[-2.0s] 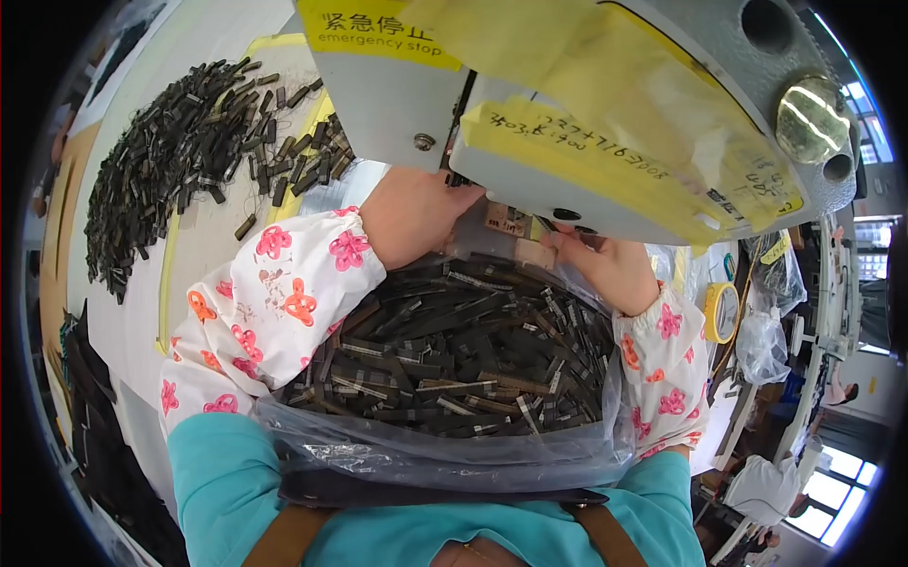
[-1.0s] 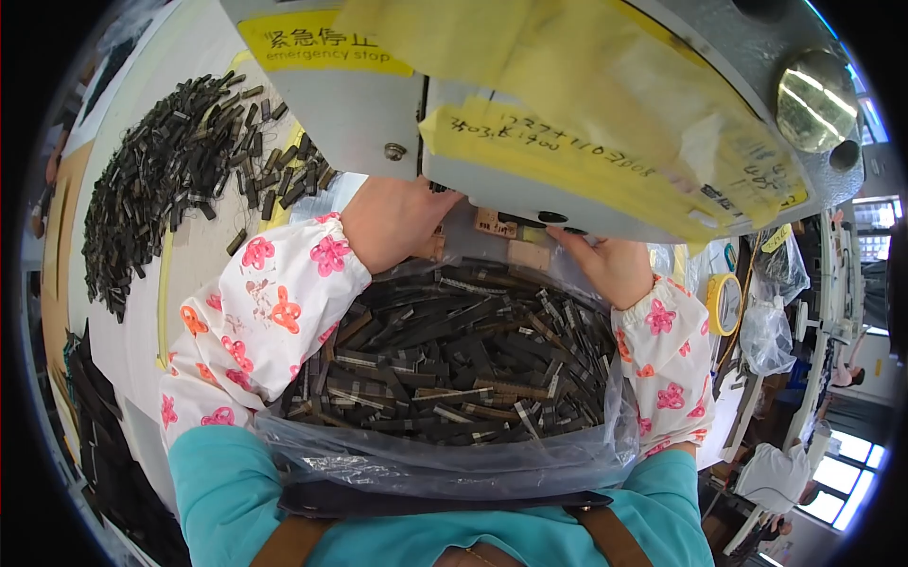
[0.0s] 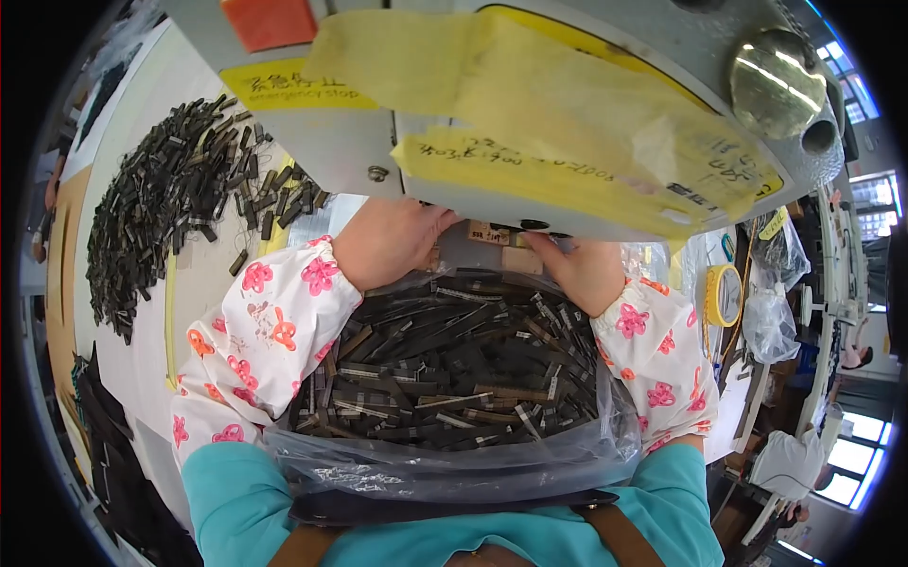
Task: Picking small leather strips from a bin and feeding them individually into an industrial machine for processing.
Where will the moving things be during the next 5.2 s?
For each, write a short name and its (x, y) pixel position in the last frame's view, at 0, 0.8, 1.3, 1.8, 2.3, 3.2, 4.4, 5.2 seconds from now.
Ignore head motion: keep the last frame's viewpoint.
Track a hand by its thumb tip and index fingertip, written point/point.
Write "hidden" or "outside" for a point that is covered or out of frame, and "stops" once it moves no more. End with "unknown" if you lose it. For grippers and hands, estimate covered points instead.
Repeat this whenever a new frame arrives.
left hand: (447, 217)/(454, 196) (451, 234)/(479, 220) (436, 228)/(466, 220) (443, 246)/(474, 234) (427, 231)/(456, 214) (430, 214)/(465, 202) (448, 219)/(449, 204) (466, 227)/(473, 185)
right hand: (532, 235)/(534, 207) (525, 235)/(512, 217) (525, 238)/(508, 222) (506, 251)/(505, 228) (515, 249)/(502, 238) (531, 237)/(518, 211) (508, 293)/(510, 280) (527, 240)/(531, 225)

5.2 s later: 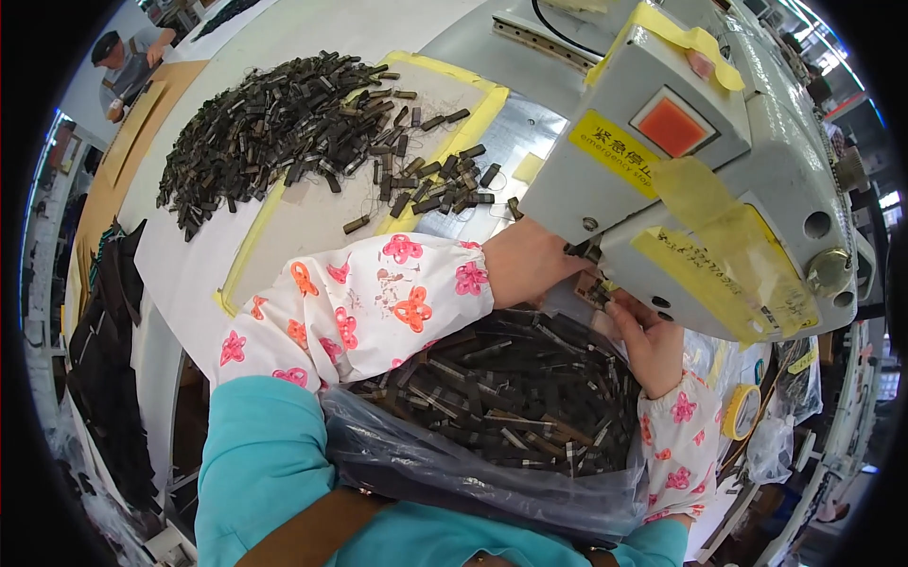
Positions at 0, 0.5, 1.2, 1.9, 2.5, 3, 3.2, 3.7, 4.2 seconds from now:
left hand: (569, 281)/(588, 248) (568, 277)/(575, 251) (549, 267)/(578, 265) (554, 270)/(584, 272) (557, 287)/(581, 289) (565, 289)/(590, 289) (559, 279)/(585, 283) (541, 277)/(570, 278) (556, 281)/(581, 280)

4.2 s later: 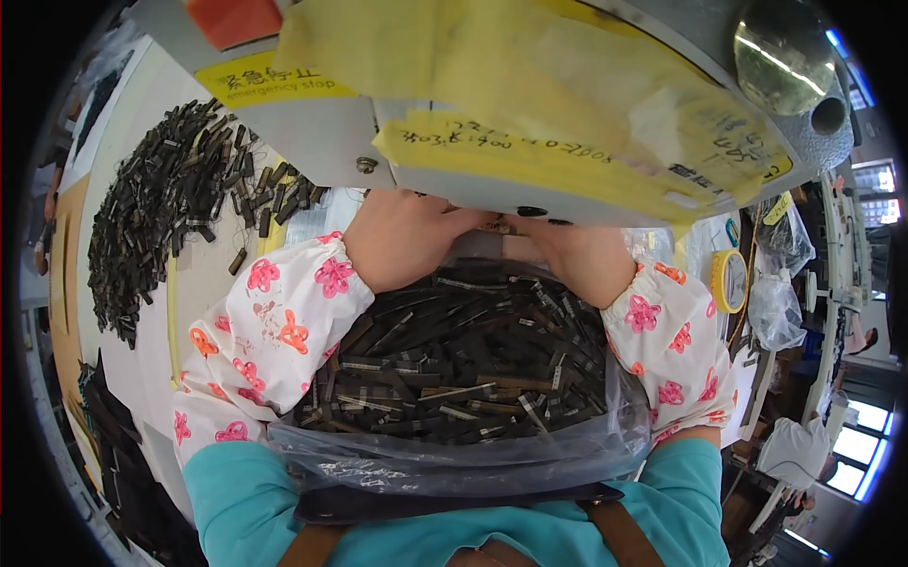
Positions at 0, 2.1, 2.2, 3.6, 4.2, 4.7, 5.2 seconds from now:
dark leather strip: hidden hidden hidden (471, 305) (518, 217) (518, 216) (506, 222)
left hand: (453, 224)/(481, 212) (404, 202)/(410, 190) (392, 198)/(398, 185) (428, 235)/(461, 188) (451, 201)/(460, 189) (463, 225)/(494, 215) (466, 229)/(493, 221)
right hand: (528, 227)/(515, 209) (532, 269)/(519, 252) (526, 285)/(518, 271) (502, 297)/(507, 283) (557, 229)/(552, 216) (538, 222)/(536, 210) (528, 228)/(512, 214)

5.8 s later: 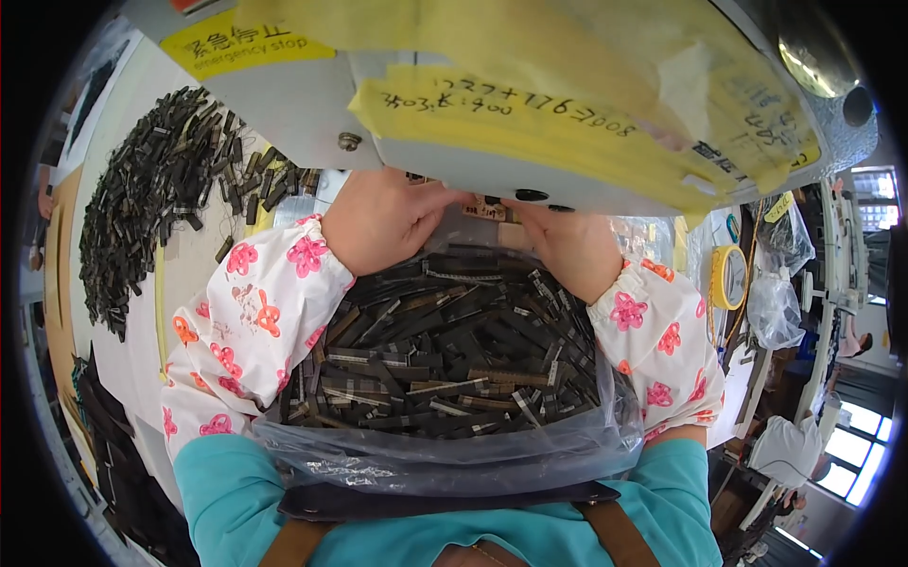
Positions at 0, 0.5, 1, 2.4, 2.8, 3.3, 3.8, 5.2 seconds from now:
dark leather strip: hidden hidden hidden hidden hidden hidden (419, 242) (436, 233)
left hand: (424, 208)/(457, 200) (446, 208)/(475, 199) (437, 209)/(464, 196) (403, 185)/(435, 178) (402, 184)/(413, 177) (320, 154)/(323, 138) (415, 173)/(416, 160) (420, 253)/(424, 227)
right hand: (523, 213)/(508, 197) (526, 213)/(513, 196) (522, 227)/(509, 200) (494, 207)/(485, 202) (491, 219)/(481, 203) (417, 330)/(417, 311) (441, 332)/(425, 325) (481, 250)/(485, 242)

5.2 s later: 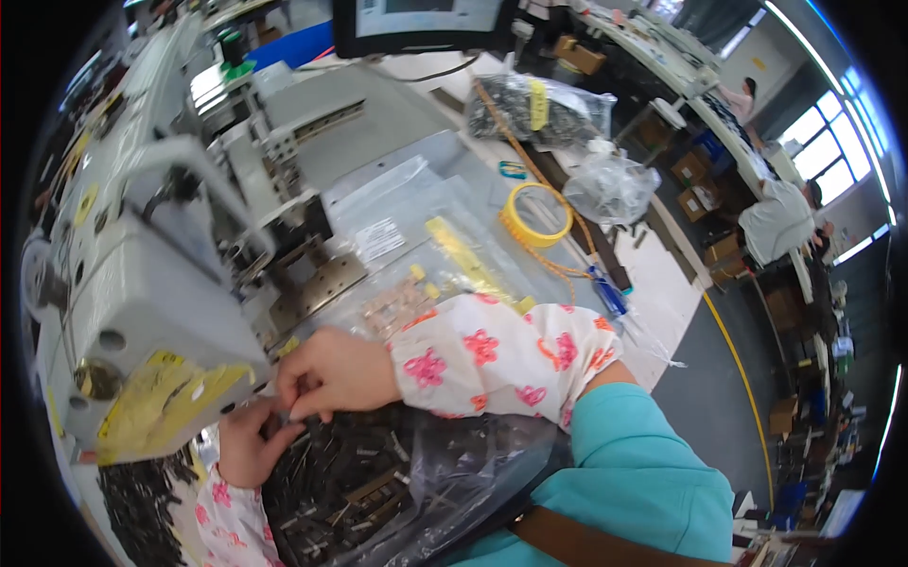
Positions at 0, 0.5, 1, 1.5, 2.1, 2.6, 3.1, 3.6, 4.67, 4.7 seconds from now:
dark leather strip: (282, 415) (308, 371) (307, 377) (312, 351) (312, 351) (315, 356) (312, 357) (311, 353) (297, 363) (298, 363)
left hand: (295, 428)/(284, 410) (276, 394)/(278, 380) (287, 387)/(285, 382) (272, 390)/(272, 375) (276, 393)/(279, 365) (288, 384)/(293, 364) (288, 387)/(295, 366) (275, 399)/(280, 378) (268, 396)/(274, 372) (267, 395)/(272, 373)
right hand: (299, 413)/(301, 404) (319, 348)/(311, 339) (330, 372)/(310, 368) (337, 333)/(322, 317) (340, 332)/(320, 317) (323, 342)/(310, 331) (329, 340)/(309, 339) (336, 341)/(319, 339) (323, 358)/(299, 352) (322, 358)/(297, 352)

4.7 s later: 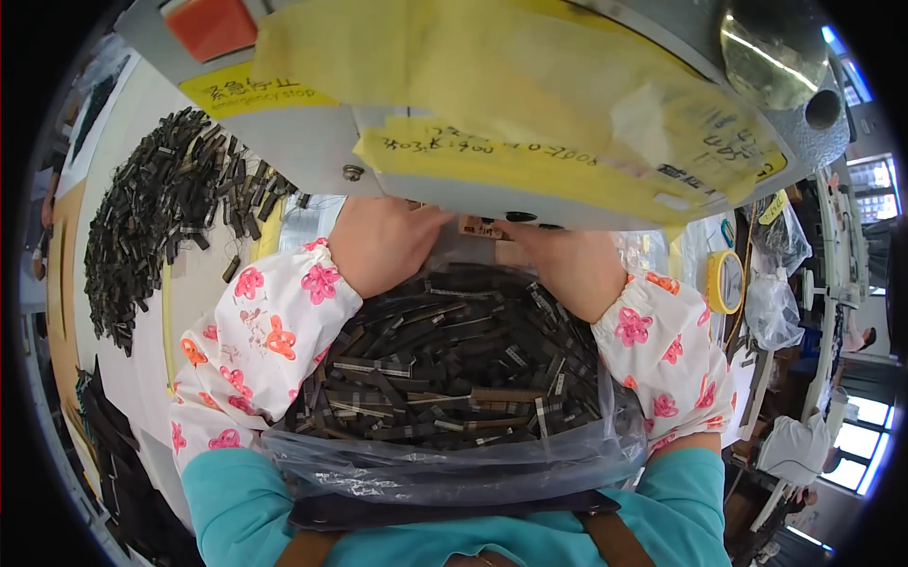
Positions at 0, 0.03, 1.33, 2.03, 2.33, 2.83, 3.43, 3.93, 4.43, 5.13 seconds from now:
dark leather strip: (488, 220) (490, 220) hidden (397, 190) hidden hidden hidden hidden hidden hidden
dark leather strip: hidden hidden hidden hidden (476, 319) (515, 228) (527, 232) (511, 225) (521, 225) hidden
left hand: (431, 223)/(461, 208) (430, 221)/(459, 207) (427, 215)/(462, 195) (318, 186)/(323, 171) (453, 223)/(448, 210) (430, 209)/(445, 186) (444, 216)/(452, 199) (446, 227)/(477, 215) (464, 232)/(484, 223) (435, 219)/(458, 211)
right hand: (521, 239)/(506, 214) (521, 237)/(506, 212) (513, 225)/(497, 211) (538, 318)/(532, 296) (523, 342)/(508, 319) (558, 236)/(556, 212) (550, 240)/(550, 224) (553, 232)/(548, 212) (556, 232)/(551, 211) (796, 391)/(796, 391)

